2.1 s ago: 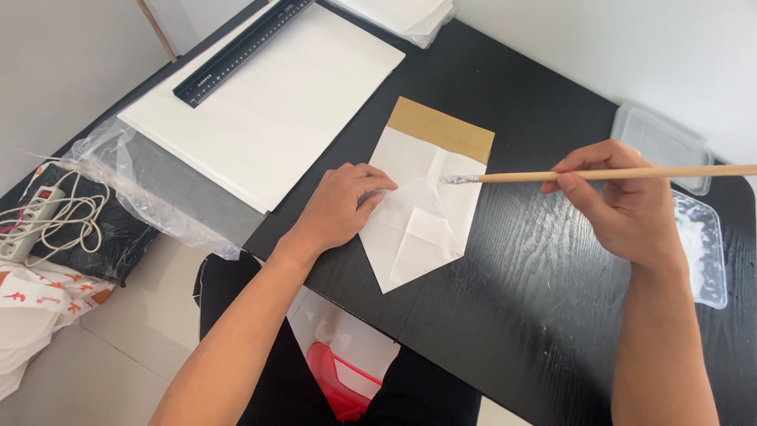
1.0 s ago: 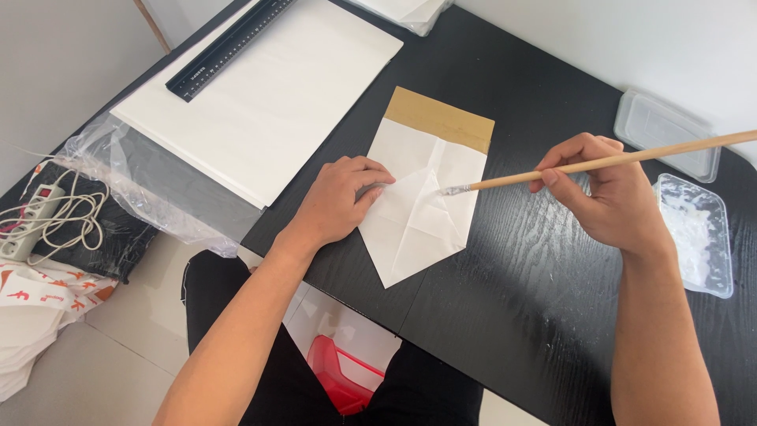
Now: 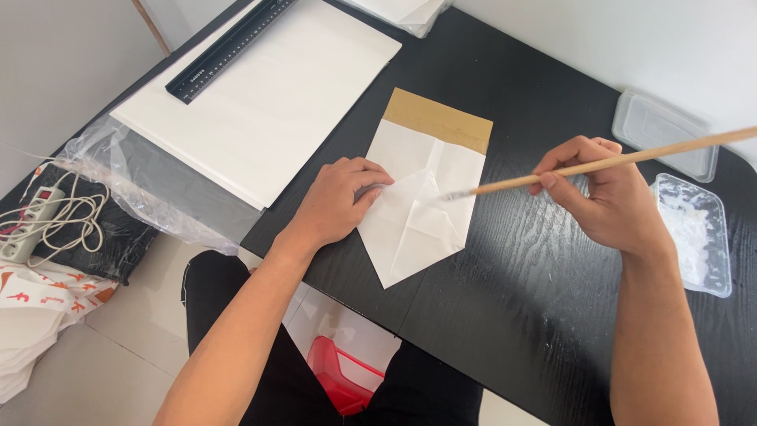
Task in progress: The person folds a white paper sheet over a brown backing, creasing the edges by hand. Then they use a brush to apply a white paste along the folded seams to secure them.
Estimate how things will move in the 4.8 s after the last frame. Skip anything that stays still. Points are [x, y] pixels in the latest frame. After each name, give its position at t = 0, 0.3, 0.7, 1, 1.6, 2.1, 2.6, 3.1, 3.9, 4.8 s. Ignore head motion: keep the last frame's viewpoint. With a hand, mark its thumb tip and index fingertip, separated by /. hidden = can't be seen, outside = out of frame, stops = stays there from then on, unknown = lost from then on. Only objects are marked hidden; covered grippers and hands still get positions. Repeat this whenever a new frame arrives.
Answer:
long wooden paste brush: [617, 160] [621, 161] [621, 159] [620, 160] [613, 162] [614, 164] [610, 167] [615, 167] [602, 295] [491, 329]
folded white paper with brown backing: [426, 183] [426, 183] [426, 183] [426, 183] [426, 183] [426, 183] [426, 183] [426, 184] [411, 190] [411, 191]
left hand: [376, 189]/[392, 184] [376, 189]/[392, 184] [376, 189]/[393, 185] [376, 189]/[392, 185] [377, 189]/[392, 185] [377, 189]/[392, 185] [377, 189]/[392, 185] [378, 189]/[392, 186] [388, 221]/[389, 197] [386, 225]/[395, 199]
right hand: [538, 174]/[542, 179] [540, 177]/[542, 183] [539, 175]/[540, 182] [541, 174]/[542, 178] [538, 171]/[540, 176] [541, 169]/[539, 171] [536, 171]/[533, 170] [549, 160]/[542, 160] [560, 262]/[556, 247] [474, 296]/[475, 292]

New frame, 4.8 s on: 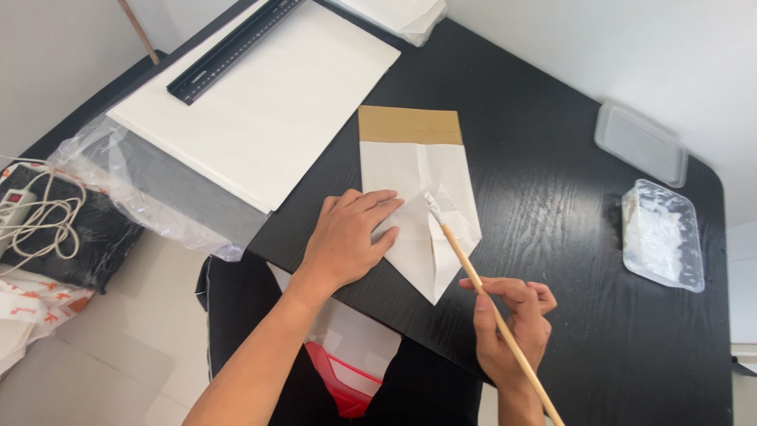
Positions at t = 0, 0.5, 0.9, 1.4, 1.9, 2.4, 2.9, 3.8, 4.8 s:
long wooden paste brush: [502, 327] [504, 332] [500, 325] [501, 322] [492, 326] [494, 326] [520, 322] [510, 320] [506, 321]
right hand: [484, 295]/[485, 291] [485, 304]/[486, 301] [484, 300]/[484, 296] [486, 295]/[486, 291] [471, 297]/[470, 295] [475, 296]/[474, 296] [510, 304]/[505, 293] [499, 300]/[496, 292] [494, 296]/[490, 293]

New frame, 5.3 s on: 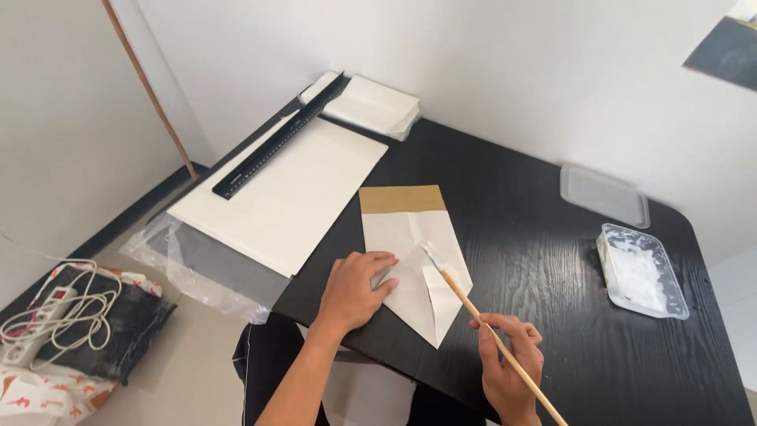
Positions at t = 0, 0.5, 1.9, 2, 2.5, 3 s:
long wooden paste brush: [497, 341] [491, 335] [487, 332] [485, 334] [696, 347] [737, 348]
right hand: [483, 325]/[479, 321] [479, 324]/[475, 319] [472, 320]/[472, 315] [471, 320]/[469, 317] [688, 330]/[675, 313] [707, 324]/[713, 316]

